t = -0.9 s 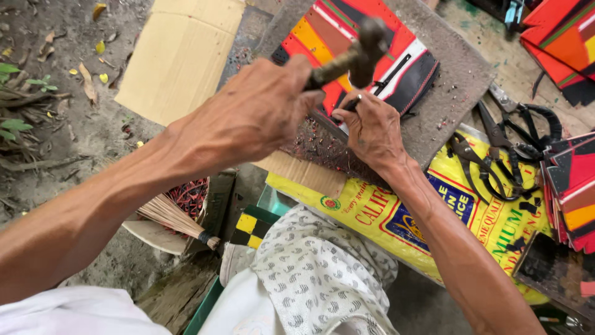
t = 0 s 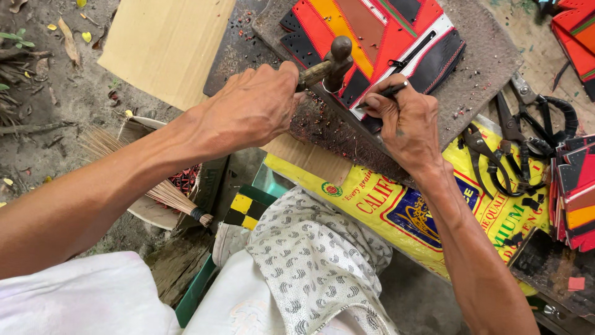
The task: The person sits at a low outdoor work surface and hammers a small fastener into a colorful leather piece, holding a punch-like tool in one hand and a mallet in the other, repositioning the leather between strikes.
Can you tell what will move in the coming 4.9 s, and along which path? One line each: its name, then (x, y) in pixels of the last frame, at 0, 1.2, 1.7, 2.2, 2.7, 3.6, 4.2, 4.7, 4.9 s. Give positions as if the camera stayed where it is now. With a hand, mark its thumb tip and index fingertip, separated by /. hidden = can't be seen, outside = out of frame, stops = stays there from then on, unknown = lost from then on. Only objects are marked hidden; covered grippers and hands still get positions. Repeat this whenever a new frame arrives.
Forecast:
ball-peen hammer: (317, 73) (409, 20) outside (319, 80) (322, 87) (370, 59) (373, 74) (409, 8) outside
dark metal hole punch: (386, 93) (368, 88) (362, 87) (367, 93) (388, 101) (377, 102) (370, 95) (363, 92) (363, 94)
left hand: (299, 99)/(277, 88) (360, 71)/(359, 37) outside (305, 103)/(280, 98) (305, 113)/(284, 101) (341, 93)/(311, 81) (371, 90)/(334, 78) (369, 60)/(348, 51) (410, 41)/(391, 33)
right hand: (372, 91)/(374, 96) (352, 93)/(361, 94) (349, 93)/(358, 95) (351, 95)/(363, 97) (373, 99)/(377, 106) (361, 103)/(368, 104) (358, 97)/(365, 95) (350, 99)/(361, 96) (350, 100)/(362, 97)

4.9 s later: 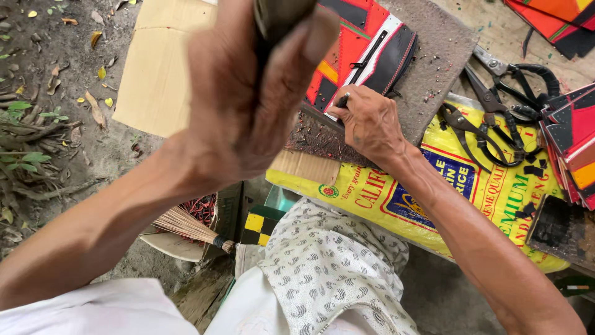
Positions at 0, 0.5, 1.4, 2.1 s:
ball-peen hammer: (284, 14) (249, 40) hidden (250, 45)
dark metal hole punch: (341, 101) (432, 89) (338, 82) (328, 82)
colorful patchwork leather piece with zipper: (351, 48) (351, 48) (304, 44) (309, 41)
left hand: (325, 48)/(316, 45) (260, 70)/(246, 73) (236, 31)/(230, 39) (254, 80)/(231, 71)
right hand: (331, 109)/(341, 105) (414, 76)/(412, 89) (326, 85)/(325, 91) (317, 86)/(318, 86)

